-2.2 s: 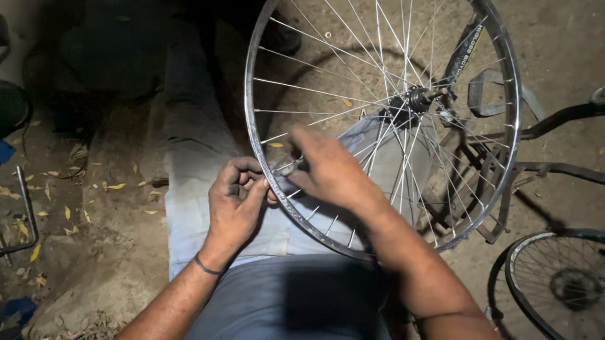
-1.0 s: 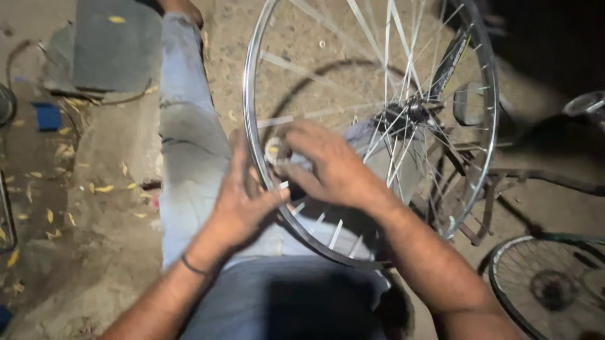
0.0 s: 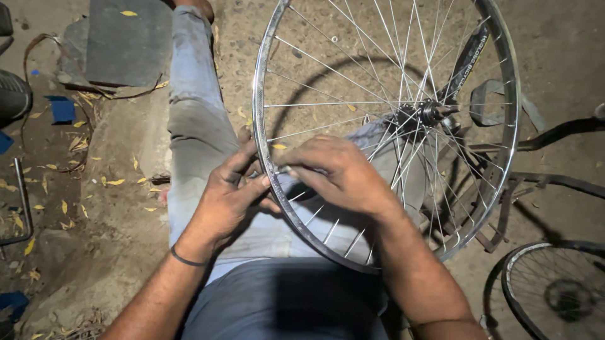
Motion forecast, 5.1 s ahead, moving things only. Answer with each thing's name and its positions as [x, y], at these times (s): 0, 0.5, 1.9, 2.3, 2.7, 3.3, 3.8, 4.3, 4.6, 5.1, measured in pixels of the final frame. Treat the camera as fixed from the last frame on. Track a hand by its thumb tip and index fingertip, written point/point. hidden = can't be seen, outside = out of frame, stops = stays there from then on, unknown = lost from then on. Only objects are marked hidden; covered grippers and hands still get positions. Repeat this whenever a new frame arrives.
ring-shaped metal spoke wrench: [285, 169] [293, 169] [296, 140] [296, 166] [284, 174] [293, 172] [291, 174] [293, 171] [290, 169] [315, 173]
left hand: [270, 177]/[270, 139] [271, 178]/[268, 139] [268, 169]/[268, 123] [270, 179]/[264, 127] [272, 179]/[265, 127] [275, 182]/[268, 127] [272, 182]/[266, 129] [276, 180]/[268, 127] [286, 196]/[282, 150] [280, 188]/[278, 140]
right hand: [291, 173]/[279, 158] [289, 178]/[291, 150] [302, 164]/[308, 149] [307, 178]/[296, 159] [291, 177]/[279, 162] [302, 186]/[302, 165] [292, 183]/[295, 161] [285, 185]/[290, 152] [294, 187]/[290, 164] [325, 188]/[313, 167]

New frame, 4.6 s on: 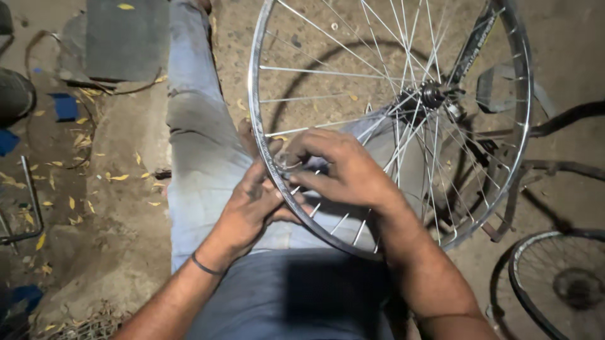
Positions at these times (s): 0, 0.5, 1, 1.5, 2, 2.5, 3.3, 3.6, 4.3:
silver spoked bicycle wheel: [411, 101] [411, 101] [409, 103] [415, 101] [418, 100] [417, 95] [417, 93] [421, 95] [427, 96]
ring-shaped metal spoke wrench: [288, 164] [315, 168] [294, 177] [299, 178] [304, 180] [298, 171] [311, 166] [298, 174] [310, 170]
left hand: [286, 192]/[281, 146] [280, 184]/[277, 135] [279, 184]/[277, 136] [282, 186]/[277, 137] [285, 188]/[278, 139] [279, 178]/[276, 127] [278, 141]/[266, 100] [280, 142]/[267, 102] [298, 159]/[268, 107]
right hand: [292, 182]/[288, 159] [325, 183]/[313, 161] [304, 194]/[293, 181] [311, 200]/[299, 173] [314, 195]/[316, 176] [308, 185]/[307, 161] [321, 173]/[308, 156] [299, 171]/[293, 161] [315, 188]/[314, 166]

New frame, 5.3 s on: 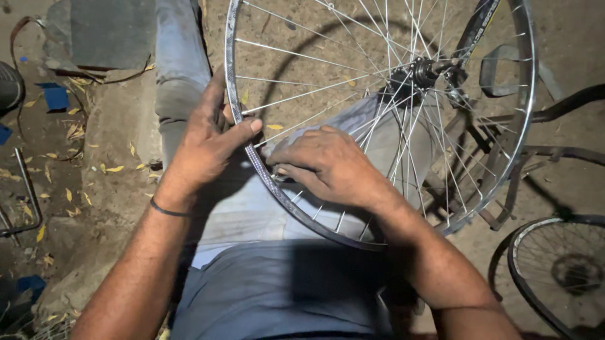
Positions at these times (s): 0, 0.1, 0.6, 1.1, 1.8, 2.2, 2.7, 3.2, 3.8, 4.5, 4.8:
silver spoked bicycle wheel: [405, 78] [402, 78] [399, 73] [403, 73] [403, 78] [407, 77] [409, 75] [405, 78] [380, 119] [388, 96] [390, 88]
ring-shaped metal spoke wrench: [279, 173] [278, 175] [276, 165] [283, 170] [315, 162] [309, 173] [302, 184] [298, 187] [258, 161] [302, 136] [294, 138]
left hand: [258, 125]/[233, 60] [259, 124]/[234, 61] [254, 123]/[230, 60] [256, 124]/[228, 64] [252, 118]/[231, 52] [254, 116]/[234, 50] [261, 119]/[241, 53] [257, 120]/[236, 53] [250, 86]/[221, 24] [250, 110]/[235, 56] [250, 100]/[223, 30]
right hand: [281, 172]/[271, 161] [281, 171]/[274, 162] [280, 164]/[275, 156] [283, 181]/[282, 156] [318, 172]/[316, 152] [314, 185]/[301, 169] [313, 195]/[314, 180] [312, 205]/[306, 189] [244, 178]/[251, 153] [305, 155]/[311, 129] [296, 156]/[290, 135]

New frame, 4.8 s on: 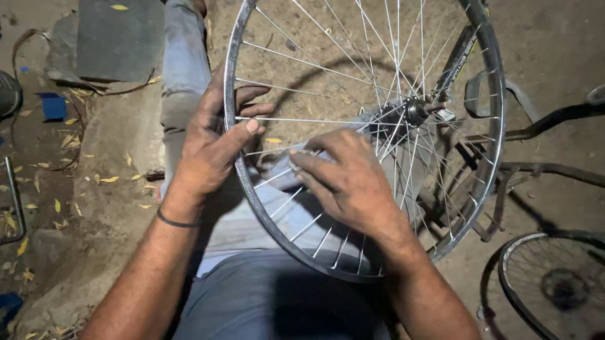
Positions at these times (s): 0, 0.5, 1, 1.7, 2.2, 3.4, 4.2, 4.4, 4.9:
silver spoked bicycle wheel: [390, 116] [392, 117] [390, 116] [388, 131] [389, 132] [389, 119] stops
ring-shaped metal spoke wrench: [298, 161] [262, 183] [263, 190] [290, 185] [261, 207] [265, 176] [274, 173] [310, 191] [278, 209]
left hand: [258, 124]/[235, 58] [257, 129]/[231, 63] [257, 127]/[233, 59] [254, 143]/[232, 82] [254, 141]/[237, 83] [256, 128]/[233, 65] stops
right hand: [299, 178]/[294, 158] [274, 191]/[261, 174] [266, 197]/[262, 180] [286, 196]/[291, 184] [262, 201]/[254, 187] [274, 196]/[276, 174] [282, 190]/[288, 172] [301, 198]/[305, 176] [278, 209]/[270, 197]

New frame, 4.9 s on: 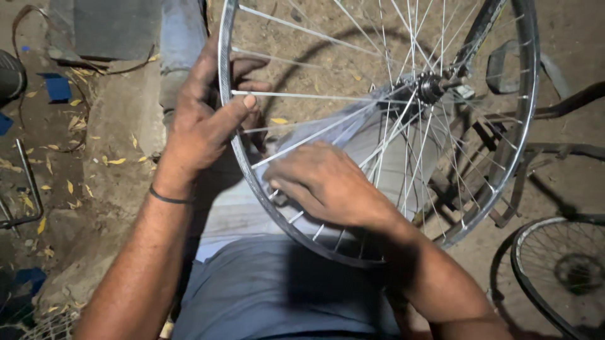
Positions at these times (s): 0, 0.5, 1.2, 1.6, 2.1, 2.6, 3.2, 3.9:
silver spoked bicycle wheel: [406, 94] [407, 93] [408, 94] [407, 93] [412, 95] [409, 99] [412, 93] [426, 88]
ring-shaped metal spoke wrench: [277, 193] [280, 193] [281, 193] [276, 189] [318, 190] [296, 206] [298, 205] [288, 171]
left hand: [253, 102]/[228, 31] [249, 103]/[222, 28] [255, 101]/[230, 27] [253, 99]/[228, 29] [254, 88]/[235, 20] [253, 92]/[233, 19] [253, 88]/[232, 19] [275, 101]/[236, 42]
right hand: [277, 193]/[269, 180] [292, 209]/[279, 187] [293, 202]/[277, 175] [288, 207]/[286, 190] [325, 209]/[317, 187] [304, 226]/[294, 212] [308, 207]/[306, 187] [293, 189]/[300, 177]

